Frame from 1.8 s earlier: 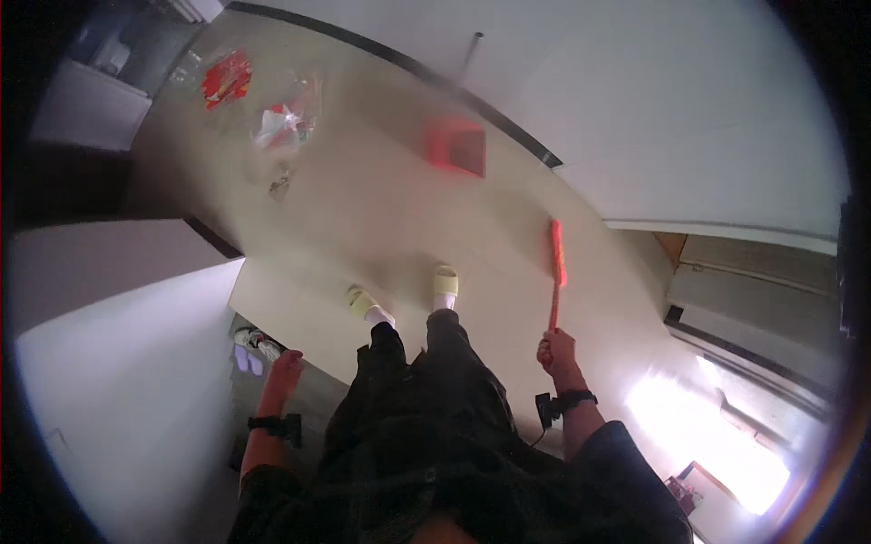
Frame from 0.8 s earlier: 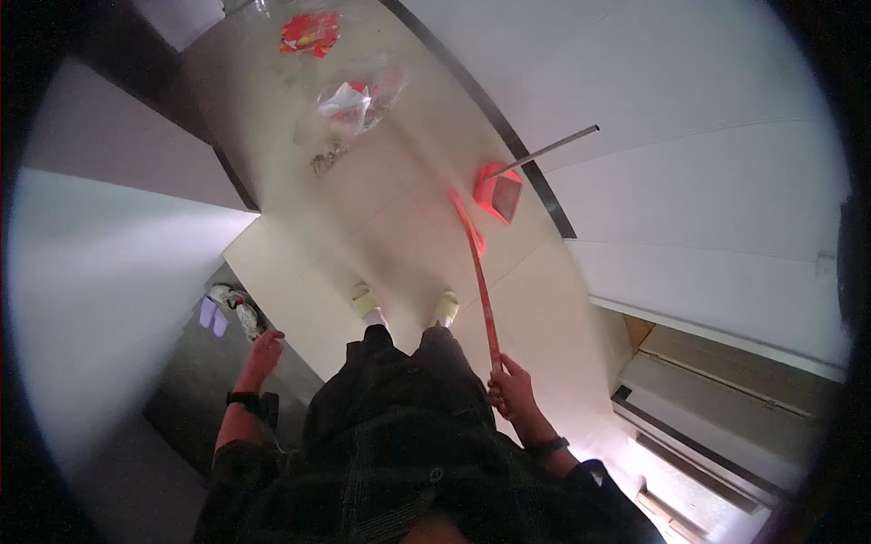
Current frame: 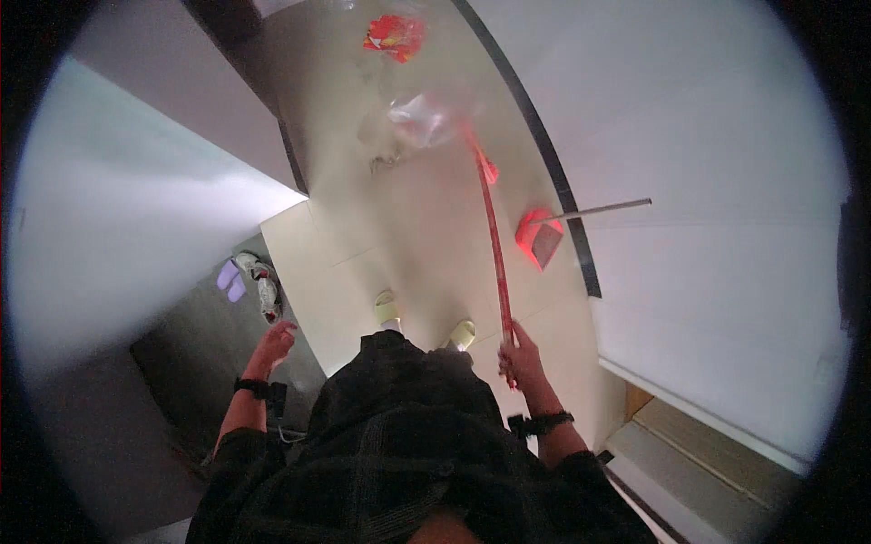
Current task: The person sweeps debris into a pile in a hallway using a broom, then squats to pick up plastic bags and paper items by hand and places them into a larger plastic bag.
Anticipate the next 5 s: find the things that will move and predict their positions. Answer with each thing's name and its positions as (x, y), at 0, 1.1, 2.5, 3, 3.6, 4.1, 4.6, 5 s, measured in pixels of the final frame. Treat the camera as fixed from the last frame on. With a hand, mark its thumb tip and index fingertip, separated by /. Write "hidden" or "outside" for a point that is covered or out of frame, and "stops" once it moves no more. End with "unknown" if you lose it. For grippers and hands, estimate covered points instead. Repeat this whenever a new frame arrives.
red broom: (493, 231) (546, 234) (545, 249) (575, 256) (546, 294) (545, 267) (597, 358) (622, 369)
left hand: (291, 334)/(294, 327) (455, 419)/(453, 409) (439, 449)/(432, 438) (471, 438)/(467, 430) (431, 444)/(429, 437) (398, 424)/(394, 414) (424, 314)/(426, 305) (452, 348)/(450, 338)
right hand: (503, 344)/(510, 321) (633, 319)/(628, 298) (618, 328)/(613, 312) (628, 325)/(626, 311) (608, 374)/(603, 356) (620, 370)/(613, 347) (641, 433)/(633, 423) (683, 400)/(668, 399)

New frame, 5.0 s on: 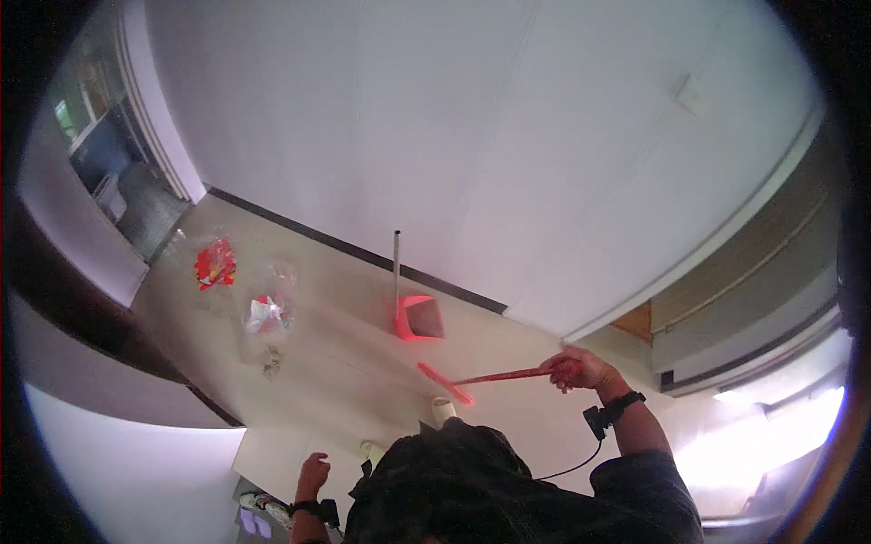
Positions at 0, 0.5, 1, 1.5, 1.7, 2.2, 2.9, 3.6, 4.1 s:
red broom: (493, 377) (541, 341) (546, 298) (542, 284) stops
red long-handled dustpan: (418, 317) (418, 317) (418, 317) (418, 317) (418, 317) (422, 296) (462, 353) (532, 383) (524, 383)
left hand: (324, 463)/(323, 456) (367, 493)/(364, 486) (371, 484)/(366, 477) (341, 471)/(338, 464) (328, 438)/(328, 432) (258, 373)/(261, 368) (301, 321)/(305, 319) (339, 327)/(342, 324) (328, 344)/(331, 342)
right hand: (557, 354)/(542, 368) (593, 284)/(595, 295) (584, 230)/(584, 238) (519, 246)/(520, 238) (439, 241)/(441, 215) (415, 233)/(414, 233) (538, 308)/(539, 304) (599, 341)/(598, 338) (599, 338)/(598, 337)

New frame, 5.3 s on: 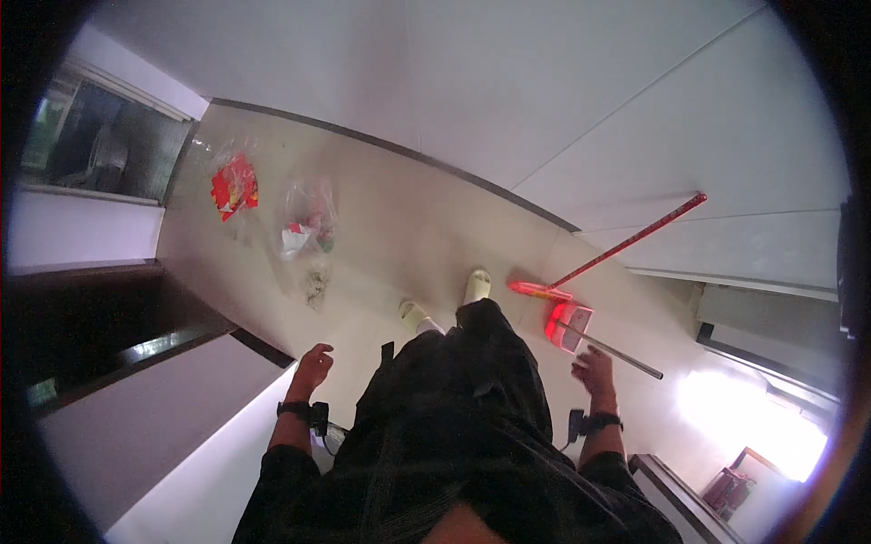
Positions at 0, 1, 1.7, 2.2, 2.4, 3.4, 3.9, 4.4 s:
red broom: (615, 249) (580, 214) (348, 197) (396, 192) (362, 189) (284, 219) (301, 184) (451, 152)
left hand: (327, 358)/(330, 349) (326, 333)/(328, 325) (258, 378)/(260, 372) (268, 351)/(270, 343) (282, 376)/(283, 371) (279, 393)/(280, 386) (273, 369)/(274, 361) (259, 329)/(260, 321)
right hand: (580, 352)/(582, 342) (603, 188)/(604, 186) (311, 231)/(312, 223) (375, 229)/(377, 220) (342, 219)/(344, 213) (291, 258)/(288, 251) (397, 223)/(401, 216) (556, 199)/(555, 217)

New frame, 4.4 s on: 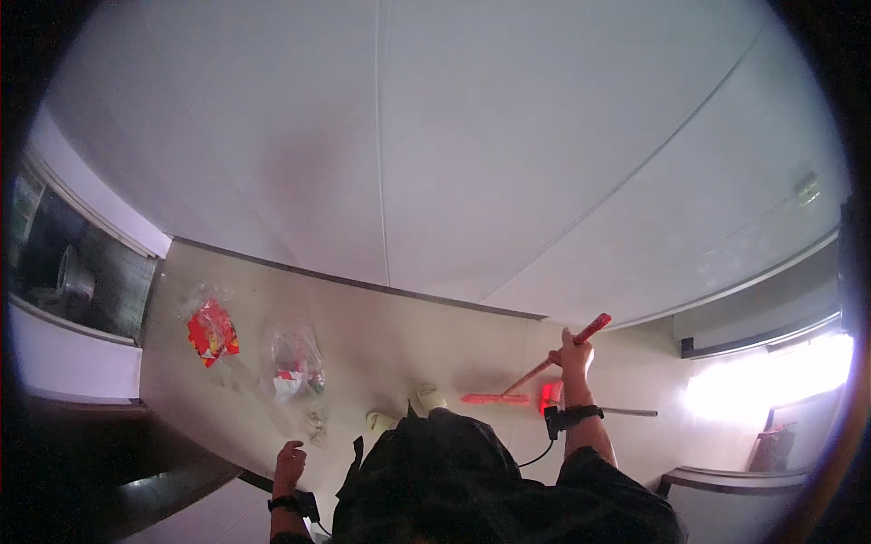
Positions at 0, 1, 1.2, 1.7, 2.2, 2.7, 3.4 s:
red broom: (539, 369) (354, 513) (354, 513) hidden hidden hidden hidden
large translucent printed plastic bag: (294, 367) (294, 367) (294, 367) (294, 367) (294, 367) (294, 367) (305, 405)
left hand: (304, 451)/(300, 442) (372, 518)/(368, 510) (337, 523)/(334, 516) (278, 486)/(276, 478) (294, 460)/(294, 455) (303, 389)/(303, 383) (303, 429)/(304, 420)
right hand: (564, 328)/(562, 341) (567, 325)/(567, 328) (488, 341)/(490, 341) (182, 302)/(196, 295) (242, 332)/(247, 327) (295, 335)/(297, 325) (316, 425)/(305, 429)

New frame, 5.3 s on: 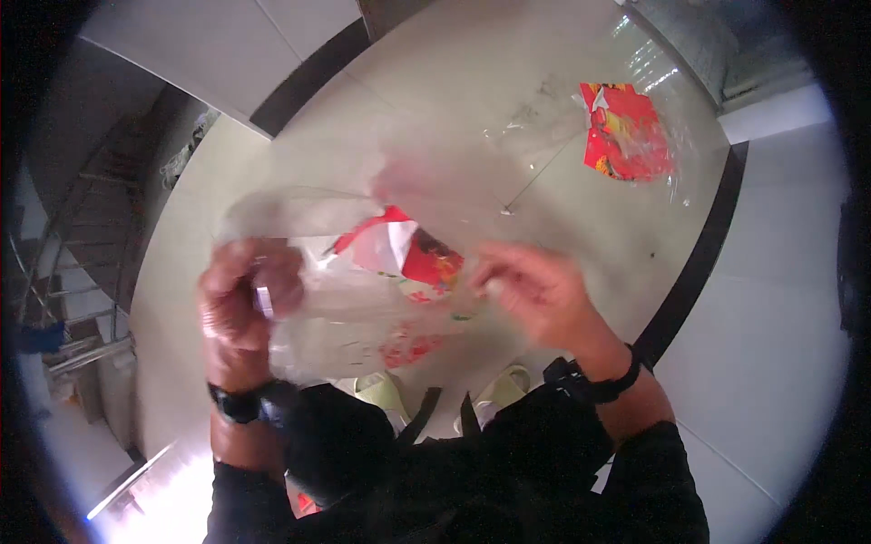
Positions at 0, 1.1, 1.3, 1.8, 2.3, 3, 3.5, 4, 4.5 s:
large translucent printed plastic bag: (388, 279) (275, 325) (285, 315) (289, 307) (317, 304) (364, 355) (359, 339) (361, 310) (356, 304)
clear plastic film: (514, 143) (470, 137) (481, 122) (637, 95) (702, 178) (151, 435) (194, 350) (348, 455) (317, 372)
left hand: (238, 244)/(257, 272) (173, 337)/(188, 309) (178, 313)/(192, 303) (176, 363)/(184, 360) (169, 382)/(176, 366) (190, 452)/(193, 403) (223, 408)/(226, 385) (219, 372)/(231, 347) (262, 372)/(274, 348)
right hand: (489, 285)/(475, 242) (482, 161)/(477, 150) (494, 145)/(493, 136) (619, 119)/(623, 102) (741, 261)/(767, 199) (228, 454)/(229, 401) (299, 394)/(301, 373) (410, 431)/(400, 412) (346, 343)/(334, 326)

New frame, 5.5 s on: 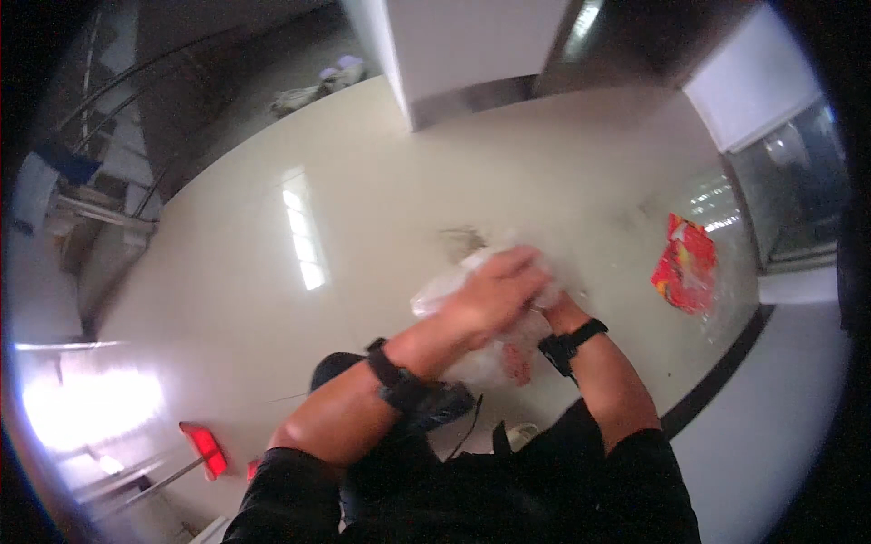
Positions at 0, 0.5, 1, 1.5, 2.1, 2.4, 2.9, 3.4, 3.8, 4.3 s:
large translucent printed plastic bag: (483, 326) (516, 326) (594, 281) (673, 230) (720, 223) (725, 226) (705, 232) (694, 225) (680, 230) (685, 221)
clear plastic film: (538, 286) (510, 282) (591, 275) (672, 228) (718, 222) (724, 220) (703, 228) hidden hidden hidden
clear wrapper with red and yellow label: (693, 268) (693, 268) (693, 268) (693, 268) (700, 252) (695, 257) (769, 217) (750, 237) (661, 275) (638, 243)
left hand: (529, 268)/(532, 262) (537, 271)/(540, 245) (586, 245)/(581, 230) (675, 203)/(648, 185) (742, 205)/(721, 192) (732, 215)/(715, 201) (705, 221)/(692, 209) (702, 206)/(702, 214) (690, 201)/(692, 207) (702, 227)/(689, 222)
right hand: (485, 276)/(490, 259) (512, 312)/(519, 297) (626, 335)/(602, 311) (694, 264)/(702, 241) (705, 245)/(713, 225) (701, 246)/(709, 232) (756, 220)/(766, 210) (751, 223)/(759, 210) (679, 275)/(679, 241) (668, 268)/(660, 238)

